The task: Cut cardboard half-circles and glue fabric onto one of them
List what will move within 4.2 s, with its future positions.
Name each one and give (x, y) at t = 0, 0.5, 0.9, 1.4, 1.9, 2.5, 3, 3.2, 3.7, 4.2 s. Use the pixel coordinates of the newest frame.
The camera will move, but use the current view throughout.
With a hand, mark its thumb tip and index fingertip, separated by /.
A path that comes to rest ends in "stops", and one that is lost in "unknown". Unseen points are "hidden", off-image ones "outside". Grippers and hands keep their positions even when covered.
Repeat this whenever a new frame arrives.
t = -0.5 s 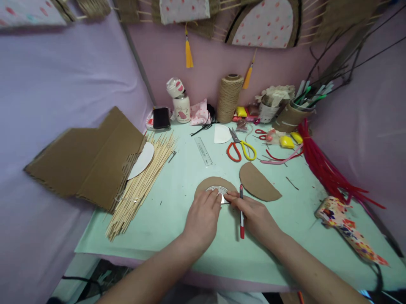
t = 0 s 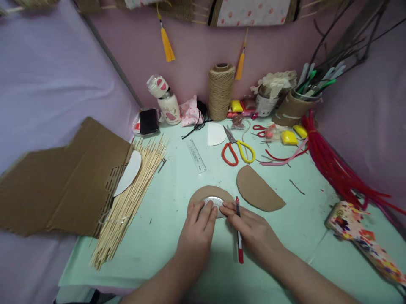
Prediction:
left hand: (212, 223)/(218, 207) (212, 223)/(218, 208) (210, 224)/(218, 209) (210, 221)/(217, 209) (210, 221)/(217, 209) (210, 221)/(216, 209) (205, 217)/(210, 204) (204, 216)/(210, 204) (208, 220)/(215, 204) (232, 232)/(217, 206)

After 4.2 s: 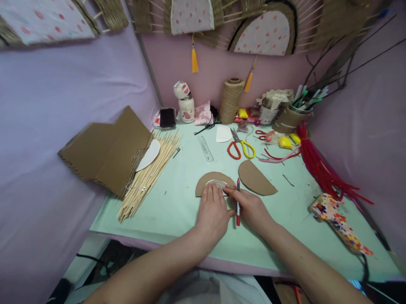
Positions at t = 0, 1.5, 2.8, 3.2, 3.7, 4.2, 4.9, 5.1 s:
red and grey pen: (239, 202) (218, 162) (199, 177) (198, 176) (203, 171) (214, 167) (238, 172) (244, 179)
right hand: (238, 200)/(223, 192) (208, 167)/(212, 169) (196, 181)/(200, 186) (195, 180)/(200, 184) (198, 174)/(204, 178) (208, 169)/(212, 173) (230, 172)/(233, 177) (235, 178)/(237, 183)

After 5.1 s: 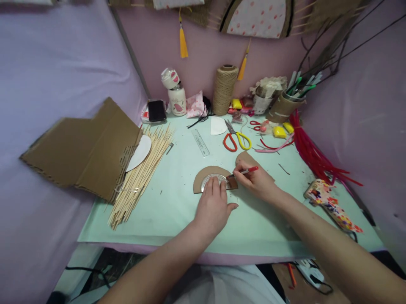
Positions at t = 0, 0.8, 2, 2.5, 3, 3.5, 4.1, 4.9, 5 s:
clear plastic protractor: (214, 182) (216, 182) (226, 208) (223, 207) (223, 208) (222, 207) (223, 207) (225, 201) (215, 180)
red and grey pen: (243, 171) (267, 193) (261, 182) (257, 157) (249, 160) (246, 158) (246, 158) (246, 164) (246, 165)
left hand: (235, 203)/(223, 181) (234, 204)/(222, 181) (225, 220)/(227, 204) (221, 215)/(218, 197) (221, 213)/(218, 198) (221, 214)/(218, 197) (221, 213)/(220, 197) (217, 201)/(223, 195) (206, 182)/(211, 174)
right hand: (234, 171)/(236, 176) (254, 188)/(253, 192) (250, 179)/(244, 176) (248, 151)/(242, 152) (244, 156)/(238, 157) (241, 157)/(235, 159) (241, 157)/(236, 158) (238, 162)/(233, 165) (238, 162)/(233, 165)

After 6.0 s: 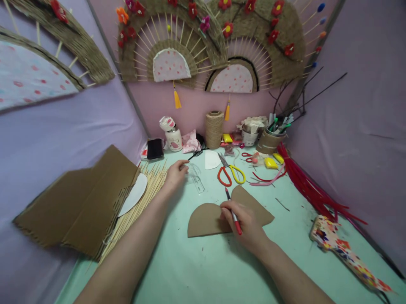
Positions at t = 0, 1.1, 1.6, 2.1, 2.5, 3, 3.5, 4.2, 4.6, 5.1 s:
clear plastic protractor: (192, 170) (203, 161) stops
red and grey pen: (233, 211) (244, 196) (245, 194) (241, 196) (237, 192) (247, 162) hidden hidden hidden (246, 172)
cardboard half-circle: (209, 220) (209, 220) (211, 222) (213, 222) (215, 223) (211, 225) (210, 226) (208, 223) (188, 197) (185, 198)
pink dotted fabric: (190, 141) (190, 141) (190, 141) (190, 141) (190, 141) (190, 141) (189, 143) (192, 114) (217, 127) (190, 183)
thin black cord: (197, 149) (197, 149) (197, 149) (197, 149) (197, 149) (197, 149) (197, 149) (197, 139) (210, 154) (200, 168)
left hand: (187, 167)/(189, 162) (198, 197)/(196, 187) (208, 219)/(204, 190) (211, 240)/(215, 199) (209, 239)/(216, 200) (207, 241)/(216, 203) (211, 246)/(215, 203) (212, 242)/(215, 203) (194, 206)/(189, 185) (182, 185)/(185, 178)
right hand: (225, 209)/(222, 214) (234, 198)/(232, 196) (235, 195)/(233, 192) (235, 196)/(232, 193) (232, 195)/(230, 191) (241, 174)/(241, 168) (192, 145)/(193, 139) (195, 117)/(197, 117) (220, 130)/(220, 131) (193, 184)/(195, 178)

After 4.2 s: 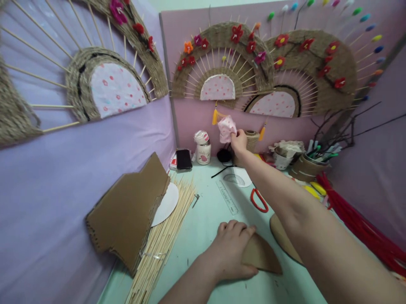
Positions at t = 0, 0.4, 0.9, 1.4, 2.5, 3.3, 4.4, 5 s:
cardboard half-circle: (256, 253) (228, 216) (225, 217) stops
pink dotted fabric: (226, 129) (259, 146) (230, 202) (194, 187) (259, 249) (260, 243) (251, 227) (246, 234)
thin black cord: (227, 154) (247, 172) (242, 186) (236, 173) (249, 141) stops
left hand: (261, 278)/(259, 229) (232, 228)/(226, 203) (228, 202)/(228, 195) (191, 192)/(193, 188) (256, 239)/(257, 237) (256, 237)/(257, 231) (247, 223)/(250, 219) (254, 225)/(260, 231)
right hand: (232, 133)/(232, 133) (268, 150)/(266, 151) (242, 204)/(241, 197) (234, 153)/(233, 150) (237, 177)/(236, 175) (225, 168)/(225, 163) (371, 211)/(368, 206) (265, 231)/(255, 220)

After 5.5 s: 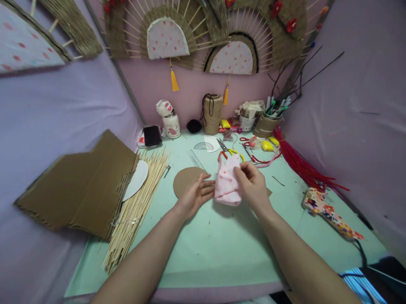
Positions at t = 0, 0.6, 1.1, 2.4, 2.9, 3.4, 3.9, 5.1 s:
pink dotted fabric: (228, 180) (212, 174) (208, 206) (218, 221) stops
left hand: (206, 175)/(213, 176) (197, 173)/(198, 169) (179, 215)/(173, 203) (176, 228)/(170, 220) (178, 220)/(174, 209) (181, 214)/(186, 205) (182, 213)/(185, 201) (185, 214)/(186, 201)
right hand: (235, 168)/(237, 173) (234, 174)/(238, 166) (241, 199)/(244, 195) (253, 217)/(255, 208) (254, 200)/(251, 197) (245, 215)/(241, 207) (241, 219)/(241, 216) (257, 219)/(252, 217)

